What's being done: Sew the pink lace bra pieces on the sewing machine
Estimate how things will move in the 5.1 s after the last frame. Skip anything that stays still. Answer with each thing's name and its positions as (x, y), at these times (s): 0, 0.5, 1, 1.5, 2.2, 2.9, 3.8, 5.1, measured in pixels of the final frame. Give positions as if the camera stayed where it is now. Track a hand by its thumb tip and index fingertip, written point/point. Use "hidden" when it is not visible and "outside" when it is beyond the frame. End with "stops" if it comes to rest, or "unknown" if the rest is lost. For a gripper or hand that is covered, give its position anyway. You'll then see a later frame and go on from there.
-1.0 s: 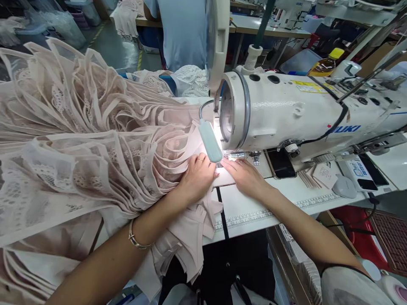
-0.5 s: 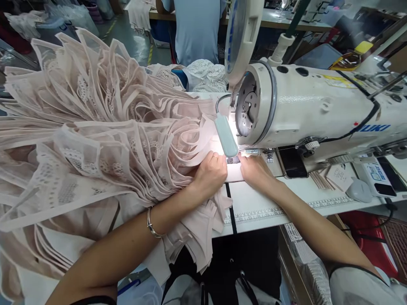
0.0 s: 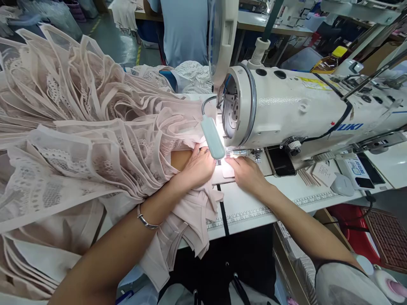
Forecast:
pink lace bra piece: (178, 137) (180, 135) (180, 135) (180, 135) (171, 128) hidden hidden hidden
small pink fastener tab: hidden hidden hidden hidden hidden hidden (320, 172) (224, 166)
left hand: (214, 160)/(216, 159) (214, 159)/(216, 161) (212, 159)/(215, 162) (213, 159)/(215, 159) (193, 144)/(195, 143) (198, 211)/(202, 210) (200, 178)/(202, 177) (206, 170)/(215, 164)
right hand: (239, 167)/(225, 160) (238, 168)/(224, 159) (237, 166)/(223, 159) (237, 166)/(223, 160) (237, 164)/(226, 161) (230, 177)/(230, 175) (320, 174)/(317, 174) (225, 165)/(226, 168)

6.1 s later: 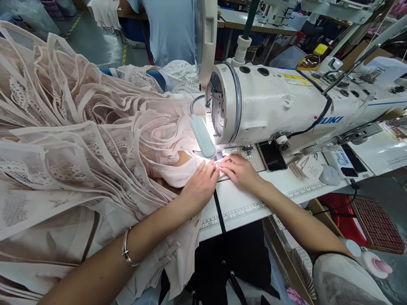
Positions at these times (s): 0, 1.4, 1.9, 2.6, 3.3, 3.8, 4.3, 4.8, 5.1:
pink lace bra piece: (169, 173) (161, 166) (161, 166) (162, 171) stops
left hand: (210, 176)/(217, 169) (214, 173)/(220, 164) (214, 171)/(219, 162) (204, 164)/(209, 165) (210, 169)/(211, 173) (206, 171)/(213, 168) (204, 171)/(211, 170) (208, 167)/(210, 167) (209, 166)/(210, 160)
right hand: (221, 167)/(216, 168) (225, 162)/(213, 161) (224, 162)/(216, 163) (229, 166)/(214, 165) (229, 164)/(219, 168) (227, 169)/(217, 175) stops

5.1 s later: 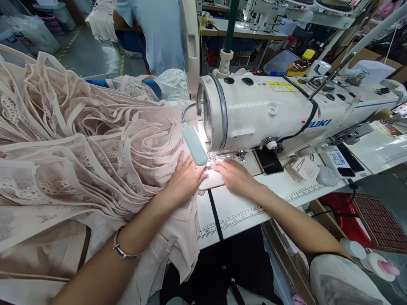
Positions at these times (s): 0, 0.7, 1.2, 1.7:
pink lace bra piece: (158, 178) (160, 176) (164, 146) (164, 147)
left hand: (205, 172)/(207, 166) (200, 172)/(203, 176) (200, 162)/(205, 162) (200, 163)/(204, 163)

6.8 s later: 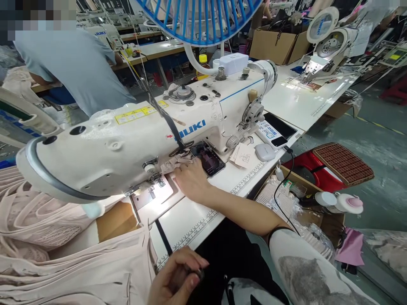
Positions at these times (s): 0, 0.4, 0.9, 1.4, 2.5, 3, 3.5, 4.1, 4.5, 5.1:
blue fan: (198, 15) (198, 15) (198, 15) (198, 15) (198, 15) outside outside outside outside outside
metal bobbin case: (198, 274) (164, 230) (164, 239) (160, 238) (177, 254) (183, 256) (183, 255) (188, 258) (189, 261) (189, 267)
bobbin with pale thread: hidden hidden hidden hidden (179, 252) (184, 253) (185, 254) (190, 257) (191, 260) (191, 266)
left hand: (195, 268)/(194, 269) (170, 229)/(170, 223) (167, 239)/(162, 228) (166, 237)/(168, 223) (169, 238)/(186, 245) (178, 242)/(193, 247) (179, 240)/(194, 247) (185, 242)/(199, 248) (186, 246)/(201, 250) (184, 254)/(200, 254)
right hand: (175, 175)/(177, 175) (160, 230)/(158, 237) (162, 230)/(165, 230) (180, 176)/(178, 169) (174, 178)/(178, 151) outside (250, 48)/(232, 44) (186, 90)/(177, 89) (174, 98)/(178, 97) outside

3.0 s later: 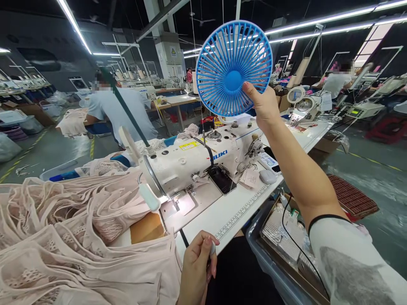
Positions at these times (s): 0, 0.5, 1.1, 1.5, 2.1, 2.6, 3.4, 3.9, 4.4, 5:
blue fan: (234, 69) (234, 69) (234, 69) (234, 69) (237, 69) (243, 64) stops
metal bobbin case: (211, 248) (212, 247) (216, 250) (217, 251) (218, 255) (216, 256) (223, 256) (225, 231) (224, 235) (228, 225)
bobbin with pale thread: (212, 247) (213, 246) (217, 250) (218, 250) (219, 255) (218, 255) hidden hidden (224, 234) (227, 223)
left hand: (210, 232)/(217, 246) (211, 231)/(218, 245) (215, 233)/(221, 247) (217, 234)/(224, 248) (217, 238)/(223, 252) (216, 238)/(222, 252) (227, 242)/(230, 255) (230, 220)/(237, 230) (232, 222)/(242, 233) (235, 214)/(239, 226)
right hand: (242, 78)/(235, 89) (252, 117)/(242, 113) (215, 133)/(208, 132) (213, 138)/(210, 137) (247, 82)/(245, 70) (248, 76)/(245, 72) unknown

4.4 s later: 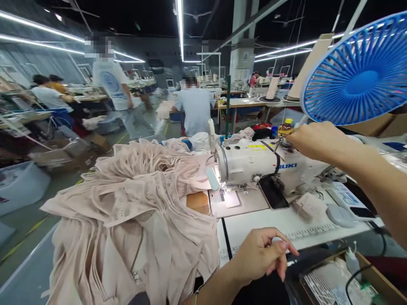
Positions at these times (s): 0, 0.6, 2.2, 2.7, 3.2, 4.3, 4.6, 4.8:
metal bobbin case: (277, 243) (284, 235) hidden hidden (235, 244) (242, 237) (242, 233) (241, 233)
bobbin with pale thread: (277, 241) (284, 233) (241, 243) (239, 247) (235, 244) (242, 238) (242, 234) (241, 234)
left hand: (295, 235)/(298, 253) (299, 228)/(296, 245) unknown
right hand: (275, 135)/(282, 143) (288, 137)/(281, 139) (235, 250)/(238, 237) (236, 257)/(236, 247) (238, 234)/(242, 237) (259, 241)/(249, 232) (258, 240)/(250, 227) (262, 237)/(249, 223)

